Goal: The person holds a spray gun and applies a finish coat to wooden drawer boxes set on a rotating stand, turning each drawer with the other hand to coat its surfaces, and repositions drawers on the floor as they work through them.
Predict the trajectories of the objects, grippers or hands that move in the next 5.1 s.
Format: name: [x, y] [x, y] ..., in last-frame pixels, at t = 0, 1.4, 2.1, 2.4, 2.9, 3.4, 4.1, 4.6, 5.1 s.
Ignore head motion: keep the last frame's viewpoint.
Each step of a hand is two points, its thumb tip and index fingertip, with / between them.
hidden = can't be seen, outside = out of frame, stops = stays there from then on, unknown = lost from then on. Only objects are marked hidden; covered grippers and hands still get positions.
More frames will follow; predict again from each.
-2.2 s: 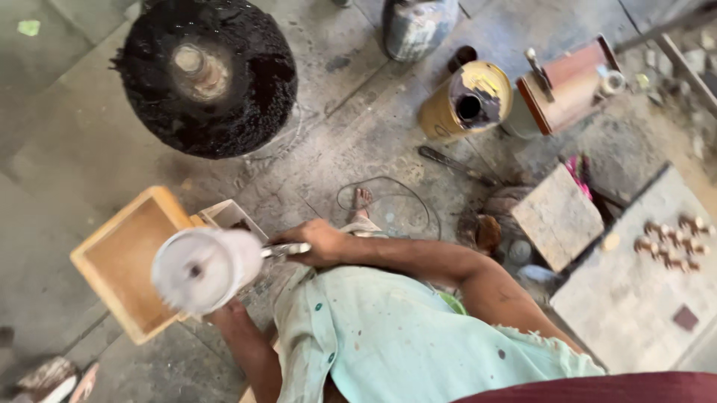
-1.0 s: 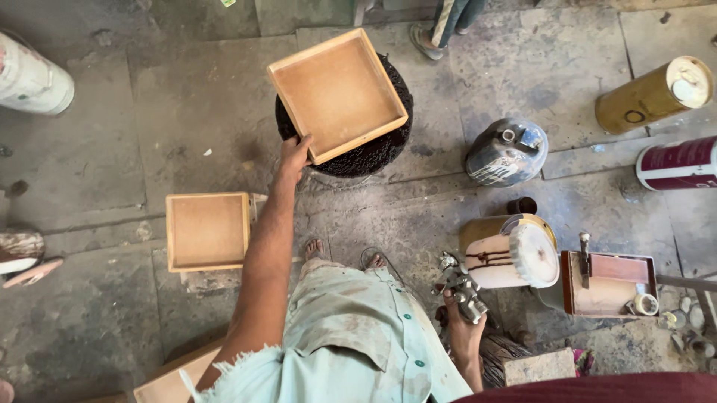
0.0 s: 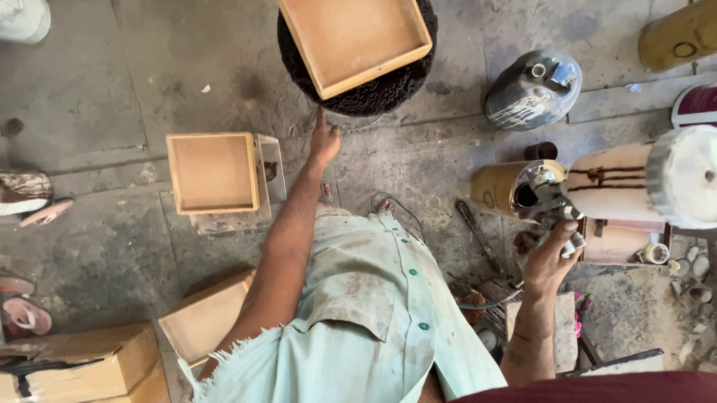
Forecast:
spray gun with white cup: [577, 193] [570, 65] [558, 30] [593, 86] [555, 64] [622, 112] [522, 180] [579, 138] [525, 187]
round white cup lid: [689, 177] hidden outside [715, 19] outside outside [615, 126] [621, 143] [627, 160]
square wooden drawer box: [354, 25] [358, 12] [363, 18] [373, 14] [375, 12] [353, 9] [311, 36] [312, 18] [337, 17]
round black rotating stand: [357, 45] [358, 36] [354, 29] [361, 25] [357, 21] [338, 23] [306, 50] [303, 35] [310, 34]
left hand: [340, 119]/[317, 91] [348, 121]/[329, 89] [374, 131]/[371, 109] [345, 111]/[316, 87] [387, 123]/[359, 96] [377, 120]/[345, 97] [354, 133]/[327, 97] [355, 124]/[358, 117] [326, 117]/[291, 90]
right hand: [572, 227]/[540, 215] [570, 112]/[538, 111] [566, 72]/[554, 85] [593, 127]/[571, 127] [558, 108]/[524, 120] [618, 161]/[598, 153] [532, 211]/[503, 195] [586, 183]/[572, 174] [527, 222]/[497, 213]

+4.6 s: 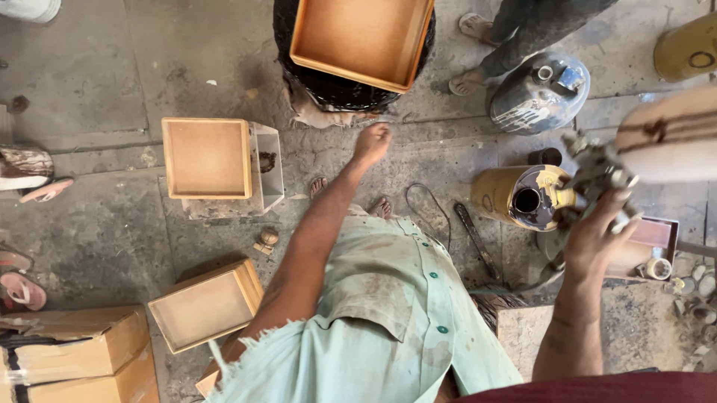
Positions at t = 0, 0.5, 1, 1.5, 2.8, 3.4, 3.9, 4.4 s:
spray gun with white cup: [622, 154] [566, 198] [604, 186] [638, 105] [636, 159] [614, 105] [653, 111] [691, 201]
round white cup lid: [669, 162] [673, 179] hidden hidden outside outside outside hidden
square wooden drawer box: [363, 22] [387, 18] [390, 20] outside outside outside outside outside
round black rotating stand: [354, 39] [361, 37] [366, 35] [370, 23] outside outside outside outside
left hand: [393, 126]/[395, 119] [364, 118]/[332, 90] [345, 109]/[314, 83] [356, 111]/[328, 83] [357, 78]/[341, 51] [391, 114]/[364, 67] [403, 130]/[382, 84] [386, 128]/[364, 83]
right hand: [627, 198]/[610, 189] [568, 232]/[534, 221] [601, 221]/[574, 200] [634, 148]/[596, 140] [629, 201]/[593, 207] [620, 148]/[571, 145] [649, 153]/[615, 158] [690, 240]/[647, 218]

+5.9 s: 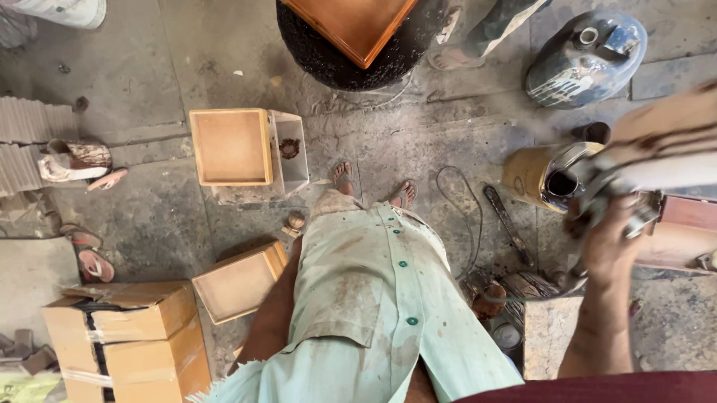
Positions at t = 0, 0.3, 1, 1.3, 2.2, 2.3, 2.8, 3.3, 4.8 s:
spray gun with white cup: [622, 168] [532, 193] [452, 198] [458, 210] [441, 213] [433, 206] [359, 171] [444, 168] [586, 165]
round white cup lid: hidden [619, 160] [441, 169] [450, 180] [447, 174] [439, 167] [349, 137] [469, 125] outside
square wooden drawer box: [231, 147] [231, 147] [231, 147] [231, 147] [239, 143] [240, 143] [226, 137] [274, 62] outside
left hand: [319, 229]/[306, 224] [315, 234]/[304, 234] [295, 189]/[290, 198] [280, 178]/[279, 195] [276, 171]/[278, 178] [272, 167]/[276, 175] [246, 159]/[253, 165] [271, 115]/[273, 112] [345, 127]/[333, 115]
right hand: [630, 197]/[587, 192] [543, 223]/[525, 236] [447, 223]/[450, 206] [455, 232]/[464, 208] [434, 240]/[451, 215] [428, 234]/[443, 211] [368, 187]/[373, 174] [437, 196]/[437, 192] [588, 202]/[561, 186]

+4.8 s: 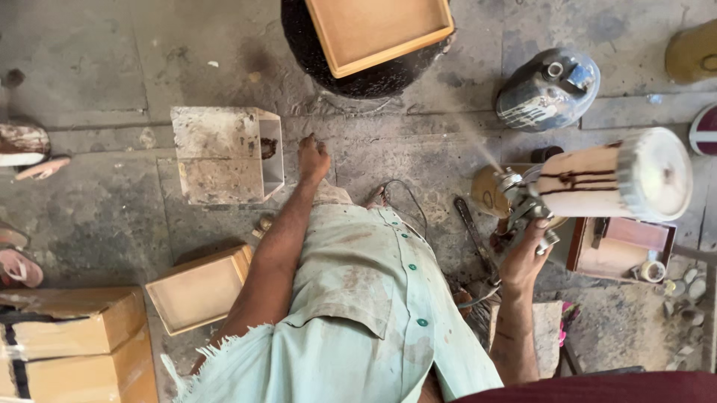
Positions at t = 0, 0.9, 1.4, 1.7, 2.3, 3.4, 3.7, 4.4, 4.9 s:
spray gun with white cup: [543, 193] [622, 111] [522, 45] [565, 18] [565, 11] [604, 128] [579, 189] [619, 154] [594, 210]
round white cup lid: [658, 174] [657, 51] outside outside outside [716, 93] [691, 162] [698, 184] [702, 201]
square wooden drawer box: [378, 17] outside outside outside outside outside [374, 12] stops
round black rotating stand: [364, 31] [364, 18] [364, 16] [363, 13] [369, 9] [356, 15] [358, 28] stops
left hand: [324, 137]/[313, 124] [329, 95]/[311, 62] [344, 109]/[323, 73] [362, 120]/[342, 86] [358, 110]/[331, 72] [369, 123]/[341, 86] [370, 127]/[342, 88] [401, 131]/[380, 93] [361, 125]/[338, 86]
right hand: [545, 225]/[521, 209] [605, 164]/[582, 152] [531, 86]/[496, 102] [563, 63]/[532, 78] [568, 56]/[532, 71] [590, 174]/[571, 162] [577, 224]/[554, 209] [620, 193]/[585, 183] [595, 246]/[580, 227]

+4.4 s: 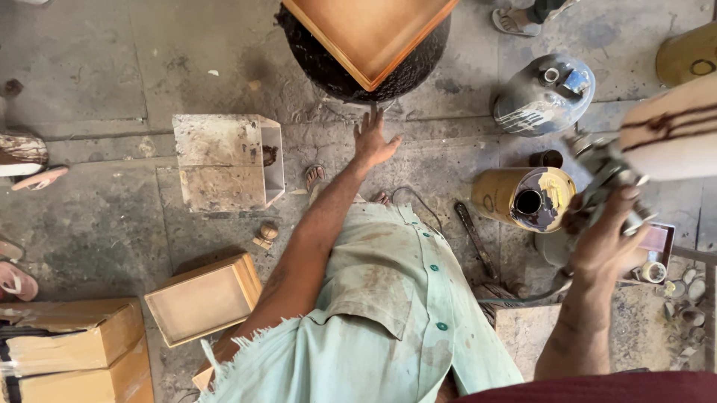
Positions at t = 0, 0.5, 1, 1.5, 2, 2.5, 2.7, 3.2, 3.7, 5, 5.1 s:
spray gun with white cup: [625, 154] [601, 210] [518, 206] [630, 152] [531, 86] [600, 66] [601, 119] [536, 222] [526, 215] [544, 193] [542, 196]
round white cup lid: [703, 183] [708, 198] [632, 179] [638, 100] outside [644, 113] [644, 149] [643, 223] [640, 228] [651, 193] [646, 200]
square wooden drawer box: [367, 20] [371, 22] [382, 37] [380, 26] [379, 11] [378, 11] [377, 12] [380, 18] [381, 15] [378, 16] [376, 17]
round black rotating stand: [365, 36] [367, 37] [363, 51] [365, 41] [368, 40] [369, 38] [367, 37] [367, 41] [369, 34] [364, 35] [364, 37]
left hand: [404, 137]/[382, 100] [364, 131]/[341, 93] [396, 145]/[380, 108] [402, 143]/[388, 115] [410, 143]/[396, 116] [428, 142]/[415, 115] [425, 139]/[419, 119] [321, 96]/[306, 78] [338, 99]/[329, 85] [368, 123]/[339, 93] [368, 124]/[338, 94]
right hand: [629, 192]/[591, 184] [604, 246]/[587, 227] [535, 240]/[500, 235] [629, 194]/[612, 183] [548, 118]/[515, 121] [601, 110]/[584, 111] [601, 148]/[574, 135] [527, 248]/[514, 234] [513, 247]/[513, 242] [529, 221]/[533, 217] [526, 226]/[526, 215]

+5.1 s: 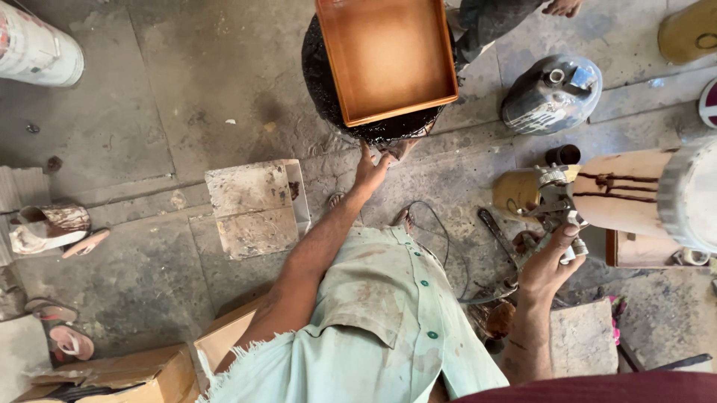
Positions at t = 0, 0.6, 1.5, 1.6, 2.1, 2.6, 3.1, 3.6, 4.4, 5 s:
spray gun with white cup: [583, 199] [461, 233] [545, 230] [566, 232] [532, 227] [679, 356] [495, 272] [497, 266] [512, 229] [521, 239]
round white cup lid: [691, 193] [482, 195] [568, 203] [541, 185] [493, 185] outside [573, 278] hidden hidden hidden
left hand: [392, 151]/[359, 127] [455, 187]/[459, 145] [575, 229]/[570, 174] [560, 205]/[535, 158] [508, 216]/[494, 141] outside [574, 330]/[554, 242] [316, 225]/[310, 227] [328, 230]/[295, 240] [315, 228]/[279, 235]
right hand: [573, 232]/[567, 219] [455, 253]/[459, 245] [507, 242]/[510, 242] [527, 236]/[525, 241] [505, 231]/[505, 234] [705, 348]/outside [469, 263]/[474, 260] [474, 274]/[481, 273] [495, 239]/[507, 232] [498, 246]/[498, 252]

